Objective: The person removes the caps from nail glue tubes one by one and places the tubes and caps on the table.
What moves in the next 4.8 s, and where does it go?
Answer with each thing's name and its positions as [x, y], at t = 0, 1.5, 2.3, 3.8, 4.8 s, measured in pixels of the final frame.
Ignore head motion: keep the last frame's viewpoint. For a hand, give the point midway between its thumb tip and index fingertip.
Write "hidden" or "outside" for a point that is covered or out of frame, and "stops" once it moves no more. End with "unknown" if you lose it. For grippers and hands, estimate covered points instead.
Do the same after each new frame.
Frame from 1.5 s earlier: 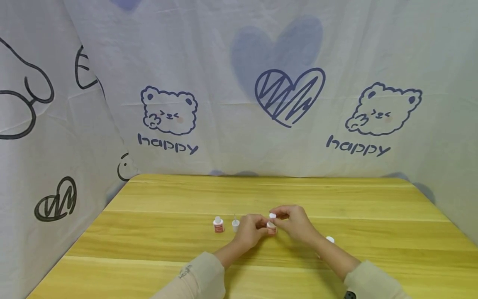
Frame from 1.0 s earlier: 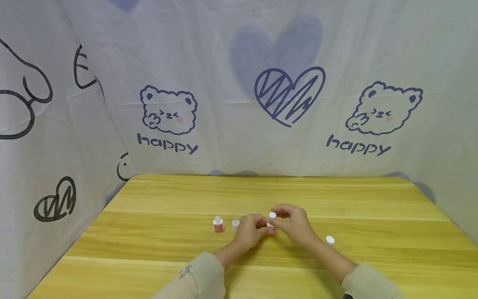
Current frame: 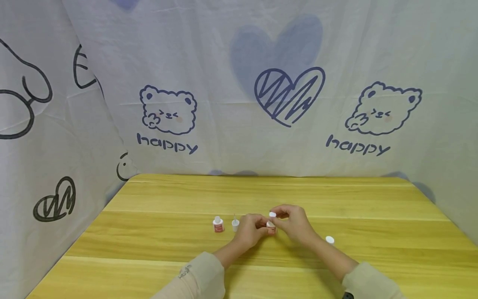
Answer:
white nail glue cap with brush: [273, 216] [274, 215] [275, 211] [284, 217] [287, 219]
right hand: [267, 212] [269, 211] [269, 210] [278, 216] [281, 216]

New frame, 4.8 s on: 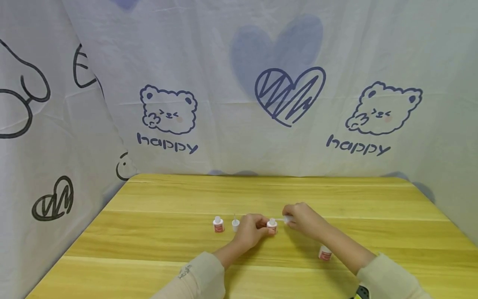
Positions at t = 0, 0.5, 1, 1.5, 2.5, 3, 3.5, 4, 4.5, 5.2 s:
left hand: [270, 224] [270, 223] [270, 224] [270, 224] [270, 224] [271, 223] [272, 210] [274, 210] [284, 225] [303, 242]
right hand: [281, 216] [283, 218] [281, 221] [283, 222] [286, 223] [286, 222] [293, 219] [305, 212] [317, 216] [320, 231]

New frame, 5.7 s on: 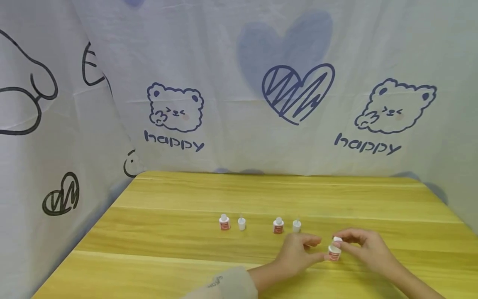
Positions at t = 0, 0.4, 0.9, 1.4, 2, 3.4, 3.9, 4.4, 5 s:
left hand: [319, 243] [323, 245] [329, 246] stops

